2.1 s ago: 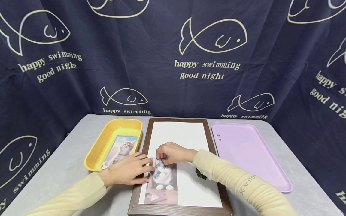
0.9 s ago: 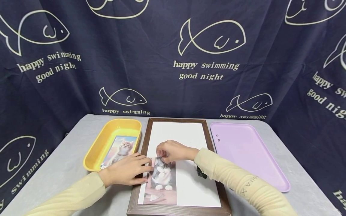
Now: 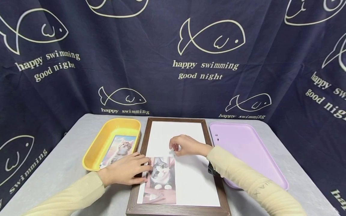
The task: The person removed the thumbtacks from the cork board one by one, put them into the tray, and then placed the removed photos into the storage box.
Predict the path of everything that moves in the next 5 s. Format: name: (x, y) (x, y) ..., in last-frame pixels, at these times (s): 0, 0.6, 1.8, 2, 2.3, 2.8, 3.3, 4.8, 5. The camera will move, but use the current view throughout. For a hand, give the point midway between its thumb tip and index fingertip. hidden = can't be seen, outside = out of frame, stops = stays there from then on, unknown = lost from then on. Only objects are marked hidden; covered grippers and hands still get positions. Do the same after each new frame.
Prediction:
small thumbtack: (171, 151) (185, 148) (214, 141) (217, 140) (219, 141) (221, 143) stops
right hand: (177, 151) (192, 147) (219, 141) (222, 142) (224, 142) (224, 141) (221, 138) (190, 148) (187, 150)

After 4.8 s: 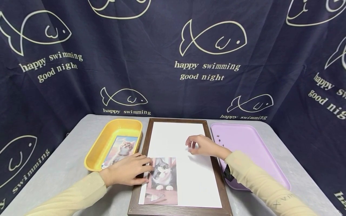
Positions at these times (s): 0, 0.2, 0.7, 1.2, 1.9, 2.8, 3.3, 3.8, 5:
pink photo of a gray-and-white cat: (162, 180) (162, 180) (162, 180) (162, 180) (162, 180) (162, 179) (162, 178) (163, 178) (163, 173)
left hand: (154, 176) (154, 176) (154, 176) (154, 176) (154, 176) (153, 168) (146, 153) (132, 141) (102, 134)
right hand: (191, 149) (188, 151) (182, 156) (176, 160) (174, 161) (174, 161) (174, 160) (175, 159) (175, 152)

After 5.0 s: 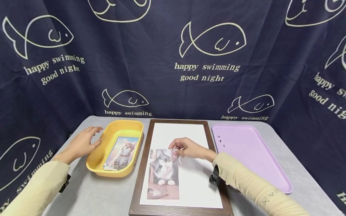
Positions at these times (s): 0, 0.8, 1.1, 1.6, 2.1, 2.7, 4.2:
pink photo of a gray-and-white cat: (163, 173) (161, 159) (158, 154) (153, 147) (144, 145) (133, 141) (122, 148)
right hand: (176, 153) (175, 140) (173, 137) (169, 131) (159, 128) (149, 125) (135, 133)

